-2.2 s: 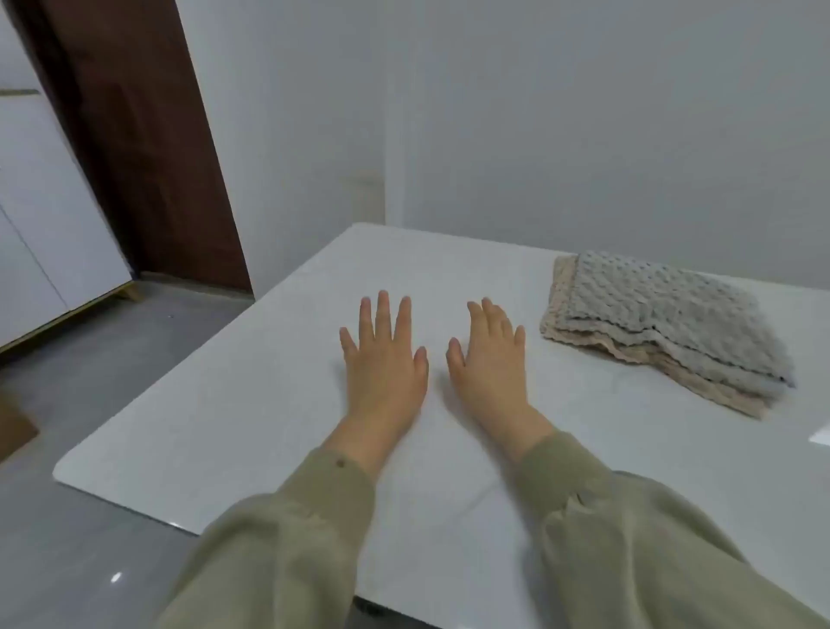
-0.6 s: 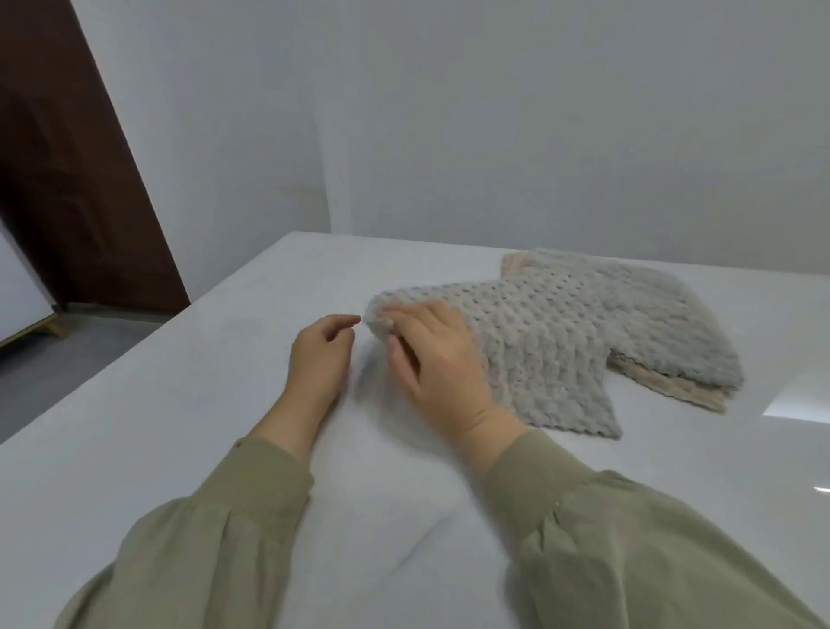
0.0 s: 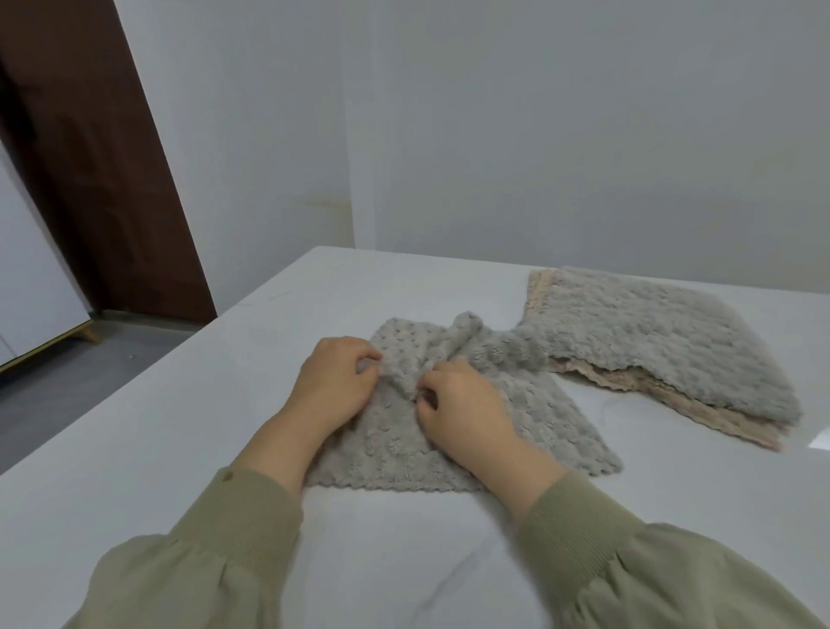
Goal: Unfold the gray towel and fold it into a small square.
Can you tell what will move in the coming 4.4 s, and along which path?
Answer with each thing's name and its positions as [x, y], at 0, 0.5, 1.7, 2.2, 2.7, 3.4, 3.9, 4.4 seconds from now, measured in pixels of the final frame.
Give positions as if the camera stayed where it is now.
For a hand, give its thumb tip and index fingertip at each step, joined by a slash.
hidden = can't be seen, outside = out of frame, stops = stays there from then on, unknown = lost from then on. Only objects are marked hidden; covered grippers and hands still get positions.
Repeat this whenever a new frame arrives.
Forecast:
gray textured towel: [447, 399] [422, 411] [422, 417] [407, 401] [413, 399] [396, 396] [392, 397] [395, 403]
left hand: [368, 358]/[381, 351] [353, 355]/[348, 340] [416, 410]/[394, 366] [394, 377]/[378, 347] [413, 406]/[397, 349] [387, 398]/[368, 352] [301, 333]/[308, 320] [316, 338]/[316, 308]
right hand: [421, 386]/[423, 395] [436, 379]/[441, 362] [448, 372]/[454, 362] [446, 363]/[457, 392] [495, 333]/[491, 340] [430, 393]/[436, 355] [459, 319]/[461, 313] [473, 326]/[471, 308]

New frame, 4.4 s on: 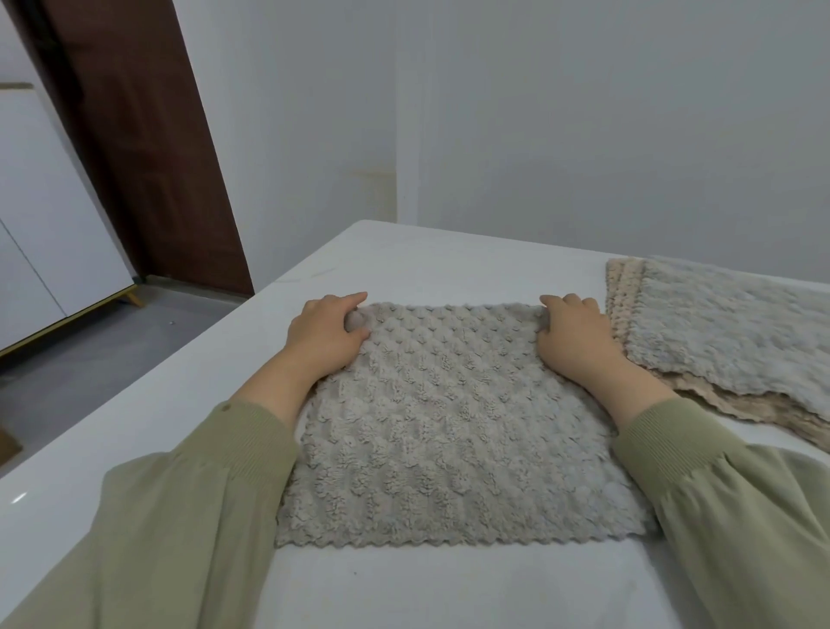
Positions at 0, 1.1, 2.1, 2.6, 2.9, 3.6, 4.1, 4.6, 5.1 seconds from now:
gray textured towel: [454, 409] [459, 404] [464, 393] [464, 395] [461, 395] [468, 399] [460, 397] stops
left hand: [364, 324]/[364, 290] [358, 297]/[344, 314] [314, 374]/[333, 353] [317, 378]/[336, 357] [322, 384]/[339, 367] [318, 376]/[332, 372] [317, 399]/[317, 392] [493, 454]/[487, 450] [490, 364]/[489, 386]
right hand: [548, 323]/[544, 300] [573, 294]/[588, 318] [620, 390]/[605, 375] [632, 389]/[615, 357] [606, 392]/[599, 368] [653, 409]/[659, 344] [626, 423]/[611, 387] [607, 453]/[598, 442] [628, 398]/[620, 417]

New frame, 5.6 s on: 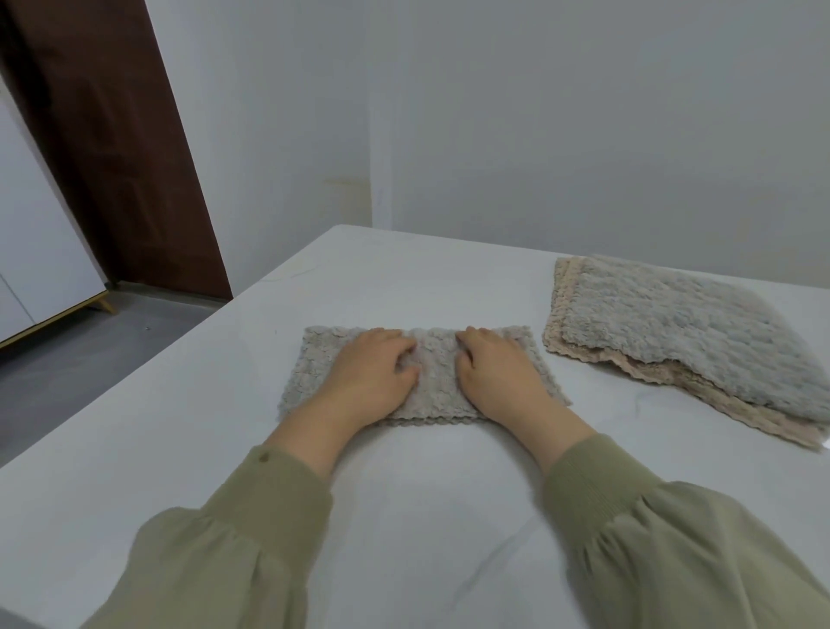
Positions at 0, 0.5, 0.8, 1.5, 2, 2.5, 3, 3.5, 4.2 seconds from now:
gray textured towel: [425, 372] [421, 374] [419, 375] [430, 375] [416, 377] [419, 376] [426, 374] [441, 367] [438, 353]
left hand: [419, 357]/[415, 330] [339, 426]/[345, 406] [339, 344]/[323, 381] [383, 347]/[353, 320] [453, 388]/[442, 340] [453, 388]/[443, 340] [453, 387]/[443, 339] [455, 388]/[435, 328] [425, 307]/[417, 320]
right hand: [462, 343]/[459, 333] [445, 353]/[454, 325] [450, 348]/[456, 326] [479, 345]/[488, 325] [506, 332]/[510, 321] [514, 321]/[518, 330] [506, 331]/[513, 325] [502, 287]/[506, 293] [443, 300]/[456, 276]

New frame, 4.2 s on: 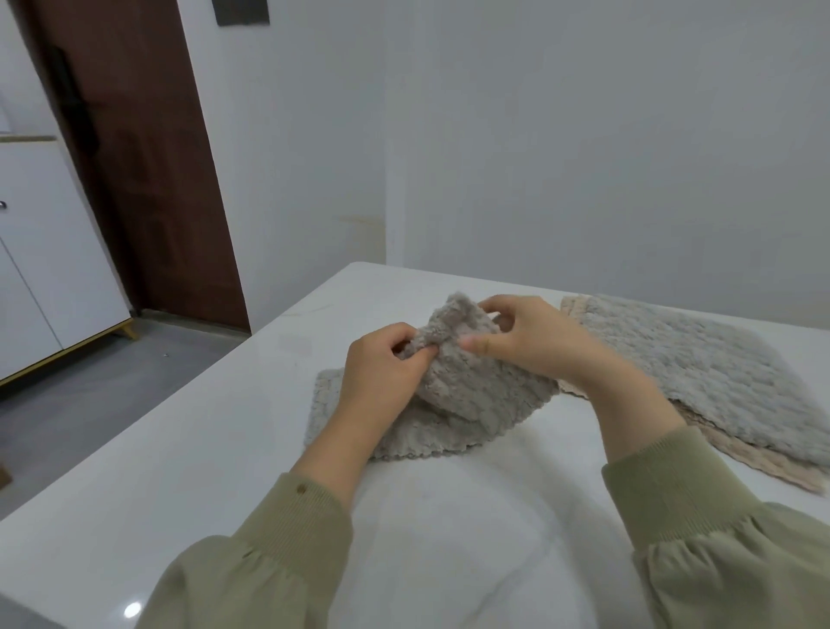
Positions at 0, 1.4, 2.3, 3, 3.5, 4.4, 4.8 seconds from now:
gray textured towel: [447, 389] [452, 412] [452, 406] [458, 404] [458, 407] [467, 421] [462, 421]
left hand: [436, 345]/[429, 357] [397, 338]/[405, 333] [506, 500]/[496, 469] [524, 462]/[515, 469] [526, 469]/[516, 474] [452, 407]/[451, 380] [440, 389]/[438, 392]
right hand: [452, 341]/[465, 318] [489, 341]/[491, 350] [510, 417]/[532, 451] [508, 409]/[520, 426] [522, 419]/[540, 458] [535, 451]/[556, 467] [527, 407]/[512, 383]

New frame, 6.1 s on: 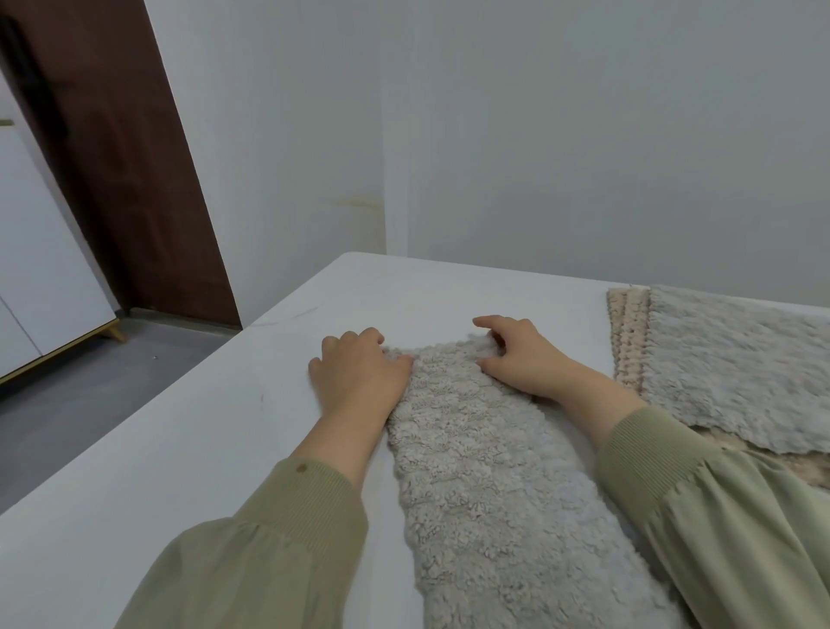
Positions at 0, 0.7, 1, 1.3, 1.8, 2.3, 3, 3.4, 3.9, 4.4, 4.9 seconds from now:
gray textured towel: [499, 486] [497, 475] [492, 470] [485, 455] [508, 517] [513, 526] [503, 518] stops
left hand: [406, 346]/[382, 336] [431, 347]/[419, 325] [415, 333]/[410, 345] [408, 317]/[421, 321] [394, 445]/[421, 450] [450, 541]/[453, 520] [449, 576]/[464, 524] [459, 590]/[473, 550] [510, 556]/[502, 458] stops
right hand: [477, 358]/[472, 319] [488, 354]/[481, 320] [490, 349]/[535, 339] [513, 312]/[514, 330] [600, 445]/[589, 434] [616, 514]/[622, 508] [626, 547]/[609, 535] [617, 552]/[597, 545] [622, 551]/[596, 547] [609, 585]/[610, 575] [658, 554]/[656, 583]

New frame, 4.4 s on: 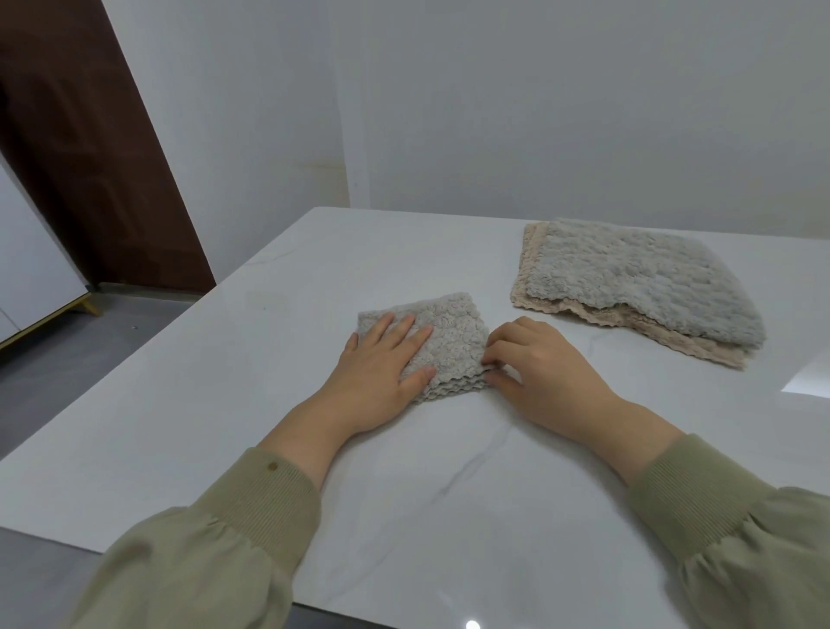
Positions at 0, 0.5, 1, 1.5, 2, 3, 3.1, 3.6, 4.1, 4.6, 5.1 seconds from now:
gray textured towel: [428, 345] [428, 345] [423, 348] [419, 353] [418, 351] [423, 341] [422, 342] [367, 301] [300, 283] [295, 285] [290, 284]
left hand: [430, 364]/[429, 319] [429, 363]/[429, 320] [429, 368]/[416, 315] [367, 327]/[387, 307] [332, 311]/[357, 305] [449, 398]/[454, 358] [434, 390]/[443, 361] [309, 317]/[330, 297] [285, 297]/[264, 281] [294, 304]/[264, 282] [345, 302]/[340, 278]
right hand: [486, 373]/[486, 367] [511, 352]/[507, 363] [441, 304]/[429, 289] [427, 317]/[423, 298] [428, 317]/[425, 296] [464, 361]/[464, 317] [460, 385]/[458, 328] [399, 329]/[393, 295] [331, 310]/[328, 283] [312, 311]/[314, 283] [378, 300]/[381, 278]

